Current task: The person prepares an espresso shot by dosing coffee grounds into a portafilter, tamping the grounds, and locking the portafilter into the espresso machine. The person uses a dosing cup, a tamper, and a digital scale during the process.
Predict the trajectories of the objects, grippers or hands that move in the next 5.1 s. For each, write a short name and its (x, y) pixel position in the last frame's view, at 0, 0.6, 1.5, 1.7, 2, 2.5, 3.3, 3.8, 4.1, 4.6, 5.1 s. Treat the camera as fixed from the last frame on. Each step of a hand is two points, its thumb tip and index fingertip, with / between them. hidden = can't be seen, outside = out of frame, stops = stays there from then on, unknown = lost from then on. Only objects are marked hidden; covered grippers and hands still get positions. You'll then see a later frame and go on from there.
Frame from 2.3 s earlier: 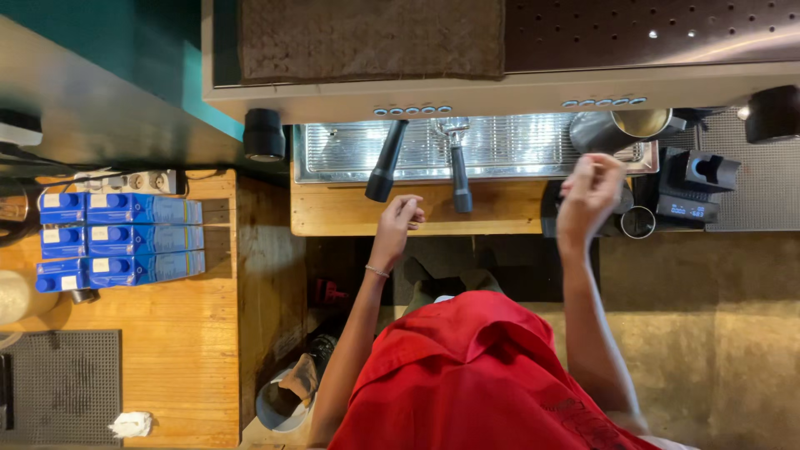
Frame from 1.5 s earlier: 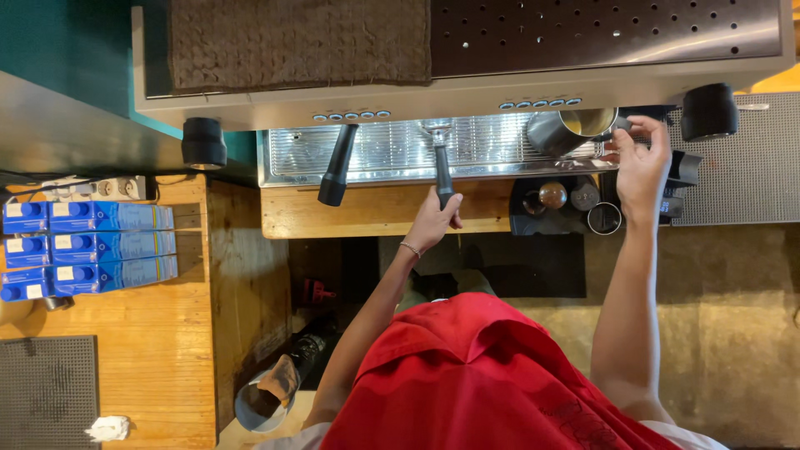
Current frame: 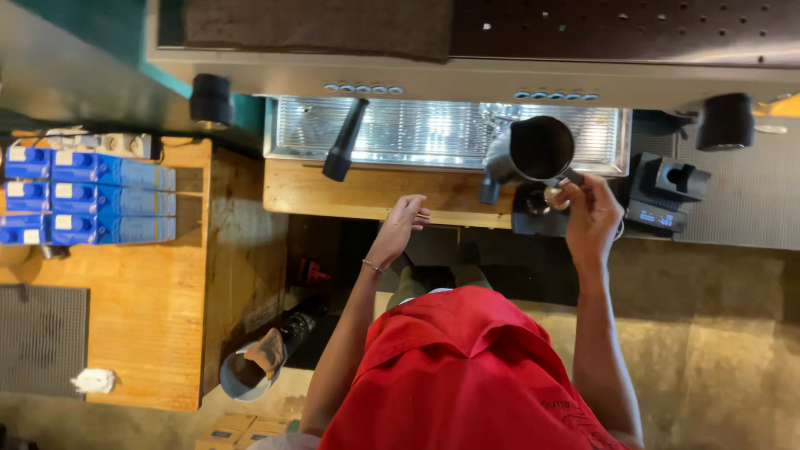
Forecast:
stainless steel pitcher: (531, 150) (388, 136) (384, 125) stops
steel portafilter with dark grey handle: (491, 177) (491, 177) (491, 177) (491, 177) (491, 177) (491, 177) (513, 170) (555, 262) (622, 283) (727, 229) (733, 191)
metal dosing ring: (618, 226) (618, 226) (618, 226) (618, 226) (618, 226) (618, 226) (618, 226) (618, 226) (618, 226) (611, 227) (599, 228)
left hand: (415, 200)/(424, 199) (333, 194)/(341, 188) (342, 98)/(343, 114) (343, 95)/(345, 112) (341, 92)/(347, 115) (368, 137)/(372, 146) (438, 220)/(447, 223) (560, 242)/(564, 204) (631, 245)/(643, 219) (620, 233)/(651, 217) (609, 247)/(635, 210)
right hand: (568, 180)/(567, 181) (426, 150)/(425, 148) (414, 121)/(412, 117) (413, 121)/(412, 116) (413, 121)/(411, 117) (447, 124)/(451, 116) (502, 187)/(498, 186) (537, 292)/(554, 281) (613, 306)/(617, 288) (720, 257)/(715, 239) (731, 210)/(735, 193)

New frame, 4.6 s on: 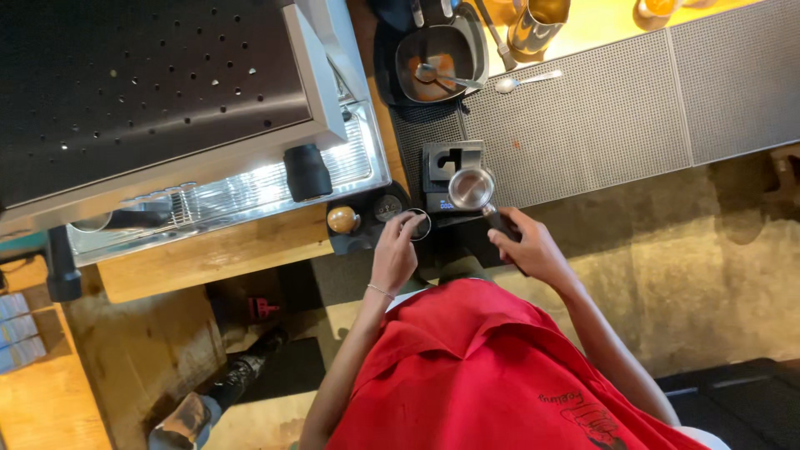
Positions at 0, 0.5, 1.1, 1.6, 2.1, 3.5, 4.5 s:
steel portafilter with dark grey handle: (488, 209) (481, 169) (479, 161) (485, 165) (485, 165) (485, 165) (477, 80)
metal dosing ring: (415, 225) (416, 225) (454, 158) (451, 158) (448, 160) (448, 160) (461, 44)
left hand: (408, 236)/(423, 215) (422, 243)/(425, 205) (469, 177)/(461, 130) (471, 176)/(455, 130) (441, 180)/(431, 149) (428, 196)/(421, 166) (409, 177)/(402, 150)
right hand: (490, 238)/(491, 217) (488, 187)/(494, 168) (481, 174)/(489, 155) (483, 208)/(478, 191) (480, 221)/(477, 200) (490, 177)/(480, 168) (477, 115)/(492, 99)

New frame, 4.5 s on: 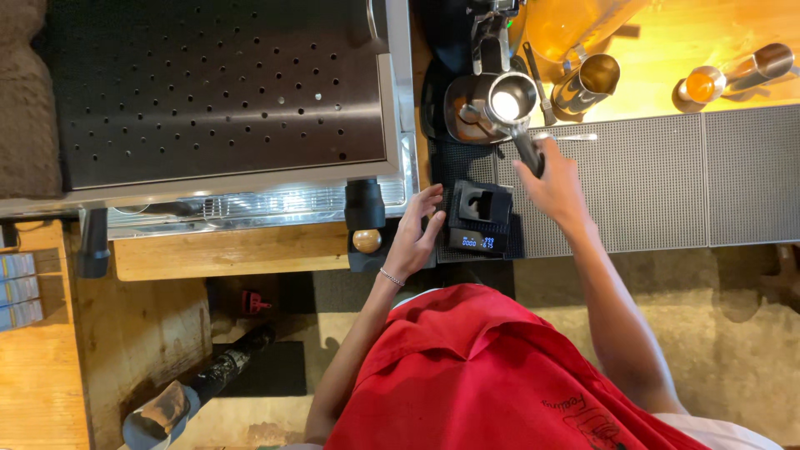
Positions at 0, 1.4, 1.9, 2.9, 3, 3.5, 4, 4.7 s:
steel portafilter with dark grey handle: (520, 132) (489, 76) (490, 77) (491, 78) (491, 77) (492, 93) stops
metal dosing ring: (511, 98) (492, 36) stops
left hand: (442, 213)/(439, 186) (454, 208)/(454, 181) (453, 215)/(453, 187) (455, 220)/(454, 192) (455, 220)/(455, 193) (463, 220)/(464, 194) (465, 223)/(467, 196) (461, 226)/(463, 200)
right hand: (515, 165)/(531, 152) (481, 96)/(490, 94) (482, 108)/(493, 96) (485, 117)/(495, 101) (486, 120)/(496, 103) (501, 163)/(510, 150) (509, 169)/(517, 154) (516, 176)/(521, 158)

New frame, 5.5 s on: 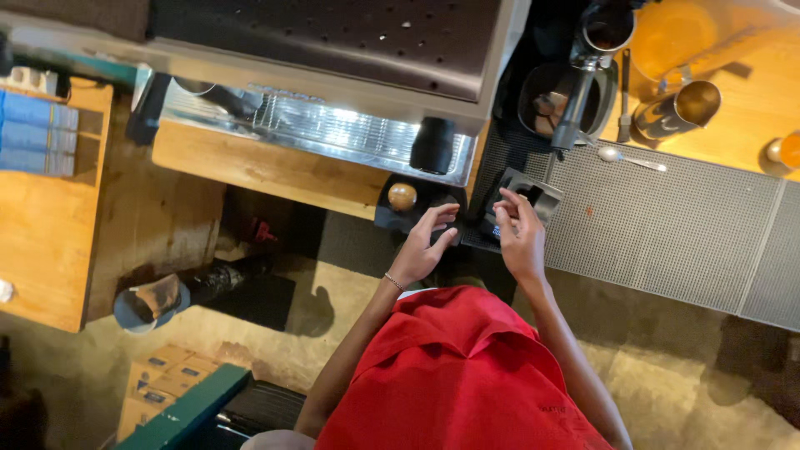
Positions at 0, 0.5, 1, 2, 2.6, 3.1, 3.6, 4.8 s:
left hand: (455, 230)/(457, 206) (417, 234)/(420, 211) (366, 233)/(371, 211) (285, 228)/(287, 209) (307, 228)/(312, 210) (317, 235)/(323, 219) (326, 234)/(335, 228) (354, 232)/(360, 241)
right hand: (500, 209)/(502, 190) (457, 222)/(456, 205) (404, 229)/(403, 212) (312, 216)/(307, 201) (334, 220)/(329, 204) (342, 226)/(336, 212) (346, 227)/(340, 214) (374, 228)/(369, 216)

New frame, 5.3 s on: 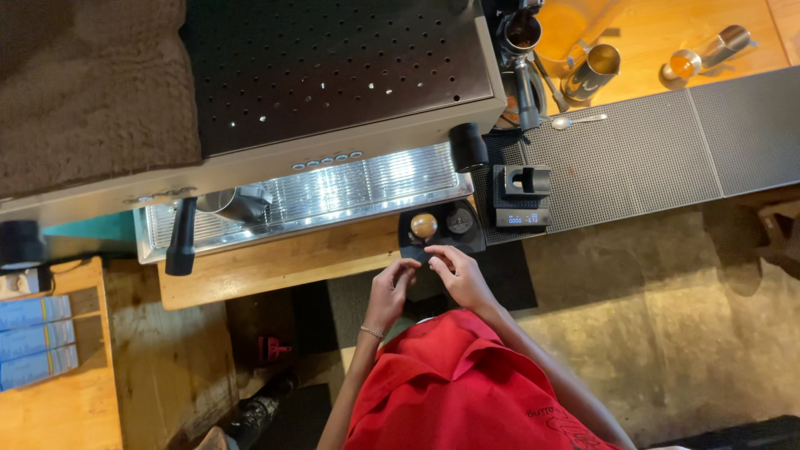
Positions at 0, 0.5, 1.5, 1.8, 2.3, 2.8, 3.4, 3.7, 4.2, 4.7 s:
left hand: (412, 270)/(420, 267) (433, 260)/(440, 247) (441, 255)/(451, 242) (441, 256)/(451, 244) (443, 254)/(452, 242) (445, 252)/(454, 240) (444, 251)/(453, 239) (447, 249)/(456, 237) stops
right hand: (433, 260)/(424, 251) (452, 252)/(444, 242) (467, 245)/(458, 236) (466, 246)/(457, 237) (467, 244)/(458, 235) (466, 242)/(457, 233) stops

